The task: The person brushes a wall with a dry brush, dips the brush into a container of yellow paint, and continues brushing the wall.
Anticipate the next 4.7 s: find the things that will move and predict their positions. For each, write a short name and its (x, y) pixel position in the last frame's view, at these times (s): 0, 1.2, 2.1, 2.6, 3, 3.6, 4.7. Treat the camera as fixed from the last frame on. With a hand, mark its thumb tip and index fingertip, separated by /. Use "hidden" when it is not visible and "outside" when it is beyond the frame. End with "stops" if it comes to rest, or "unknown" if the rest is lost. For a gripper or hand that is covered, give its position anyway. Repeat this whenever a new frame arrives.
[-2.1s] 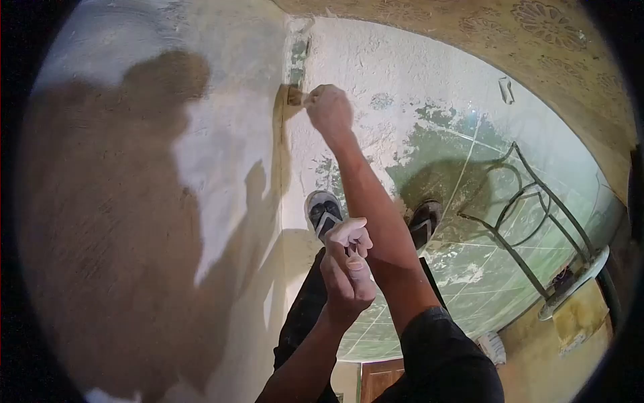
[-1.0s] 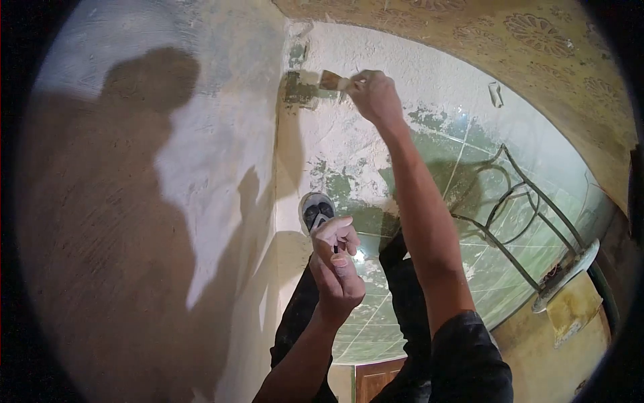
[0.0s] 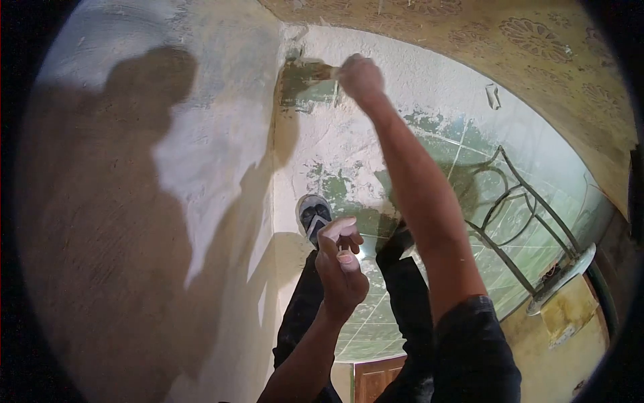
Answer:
small worn brush with white handle: (330, 73) (317, 48) (370, 47) (334, 37) (323, 52) (326, 137) (300, 122)
left hand: (345, 251)/(348, 219) (349, 239)/(350, 204) (322, 249)/(333, 212) (344, 240)/(347, 207) (354, 245)/(353, 214) (364, 251)/(366, 226) (347, 255)/(350, 226)
right hand: (338, 68)/(349, 67) (325, 44)/(339, 40) (370, 45)/(378, 42) (343, 32)/(354, 27) (327, 57)/(337, 53) (341, 156)/(343, 152) (307, 124)/(312, 124)

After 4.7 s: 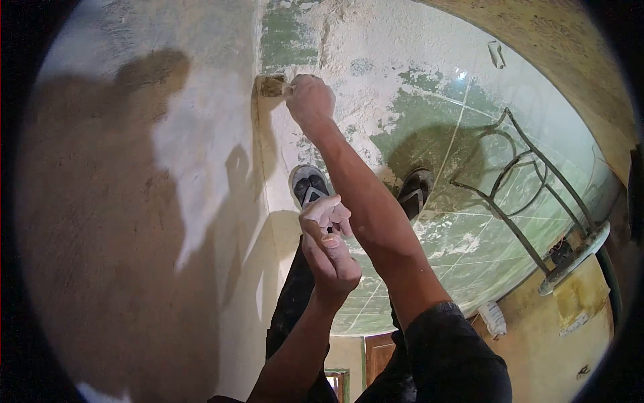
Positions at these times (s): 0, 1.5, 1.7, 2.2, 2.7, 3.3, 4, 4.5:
small worn brush with white handle: (281, 88) (265, 111) (284, 108) (270, 124) (274, 133) (265, 127) (314, 155) (315, 138)
left hand: (328, 235)/(334, 198) (316, 258)/(328, 219) (310, 256)/(323, 219) (287, 259)/(302, 216) (290, 266)/(305, 220) (298, 265)/(311, 225) (314, 281)/(328, 240) (309, 289)/(322, 243)
right hand: (289, 89)/(294, 89) (269, 119)/(272, 111) (292, 113)/(297, 109) (277, 131)/(282, 125) (282, 145)/(286, 136) (269, 135)/(273, 129) (323, 165)/(325, 156) (323, 147)/(325, 138)

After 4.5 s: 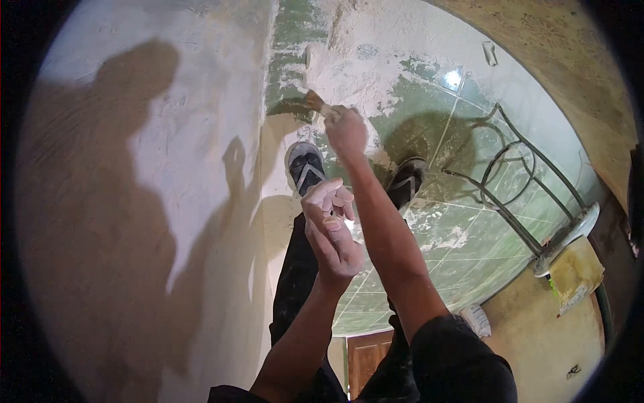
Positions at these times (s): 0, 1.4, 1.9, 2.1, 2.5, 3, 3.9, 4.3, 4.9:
small worn brush with white handle: (321, 107) (314, 69) (334, 63) (291, 50) (356, 98) (326, 145) (283, 129) (285, 131) (285, 152)
left hand: (326, 220)/(337, 180) (298, 192)/(316, 161) (324, 183)/(336, 156) (328, 182)/(337, 155) (338, 212)/(347, 189) (335, 280)/(346, 263) (304, 268)/(317, 246) stops
right hand: (329, 115)/(331, 108) (320, 78)/(325, 74) (337, 69)/(343, 74) (296, 58)/(304, 60) (363, 114)/(371, 105) (335, 163)/(339, 152) (288, 133)/(297, 131) (289, 138)/(296, 136) (289, 163)/(295, 153)

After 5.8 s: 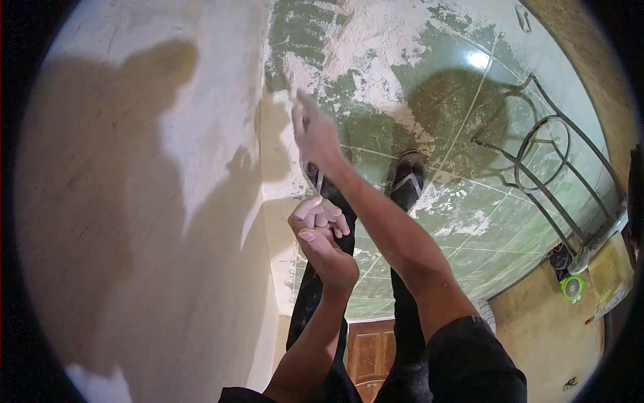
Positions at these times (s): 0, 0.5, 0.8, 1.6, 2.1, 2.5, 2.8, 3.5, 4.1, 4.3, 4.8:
small worn brush with white handle: (292, 91) (286, 117) (282, 94) (302, 93) (302, 186) (289, 79) (287, 184) (505, 349) (547, 311) (567, 315) hidden
left hand: (297, 234)/(317, 199) (299, 225)/(320, 192) (303, 227)/(322, 194) (313, 254)/(333, 215) (342, 276)/(356, 240) (314, 300)/(324, 255) (319, 299)/(329, 261) outside (496, 383)/(490, 381) (537, 359)/(534, 357) (574, 341)/(573, 335)
right hand: (296, 111)/(301, 93) (297, 126)/(299, 117) (291, 108)/(293, 100) (317, 123)/(313, 101) (312, 201)/(301, 181) (297, 108)/(291, 82) (307, 197)/(287, 183) (497, 347)/(507, 328) (539, 318)/(532, 315) (556, 322)/(554, 318) unknown

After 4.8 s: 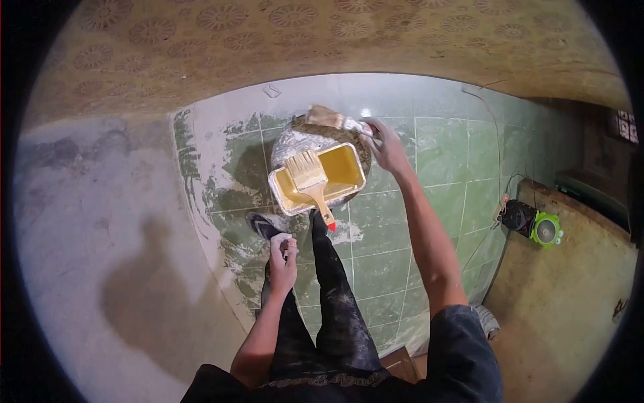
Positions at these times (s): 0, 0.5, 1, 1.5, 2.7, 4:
small worn brush with white handle: (339, 121) (311, 132) (312, 134) (312, 134) hidden hidden
wide wooden paintbrush with red tip: (312, 184) (312, 184) (313, 184) (344, 196) (184, 136) (174, 134)
left hand: (293, 241)/(290, 238) (286, 226)/(270, 213) (295, 211)/(262, 169) (301, 204)/(274, 168) (221, 213)/(225, 206) (205, 192)/(211, 193)
right hand: (365, 134)/(368, 120) (343, 135)/(334, 119) (345, 211)/(332, 216) (352, 238)/(348, 231) (188, 136)/(188, 135) (176, 130)/(178, 132)

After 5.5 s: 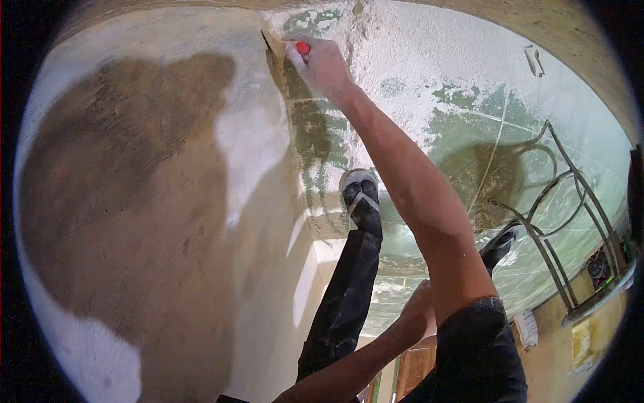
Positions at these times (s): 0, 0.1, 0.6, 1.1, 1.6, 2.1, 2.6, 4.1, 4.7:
wide wooden paintbrush with red tip: (282, 46) (286, 37) (280, 45) (304, 38) (296, 92) (303, 153) (311, 150) (311, 198) outside
left hand: (449, 295)/(454, 291) (445, 297)/(450, 291) (446, 296)/(451, 295) (456, 301)/(458, 291) (456, 303)/(458, 296) (451, 310)/(451, 299) (449, 315)/(447, 304) (441, 321)/(440, 309) (488, 325)/(486, 315)
right hand: (289, 46)/(292, 39) (292, 42)/(294, 36) (287, 50)/(290, 43) (316, 41)/(314, 33) (307, 91)/(307, 85) (313, 152)/(311, 145) (322, 157)/(321, 149) (317, 205)/(319, 194) outside/(507, 401)

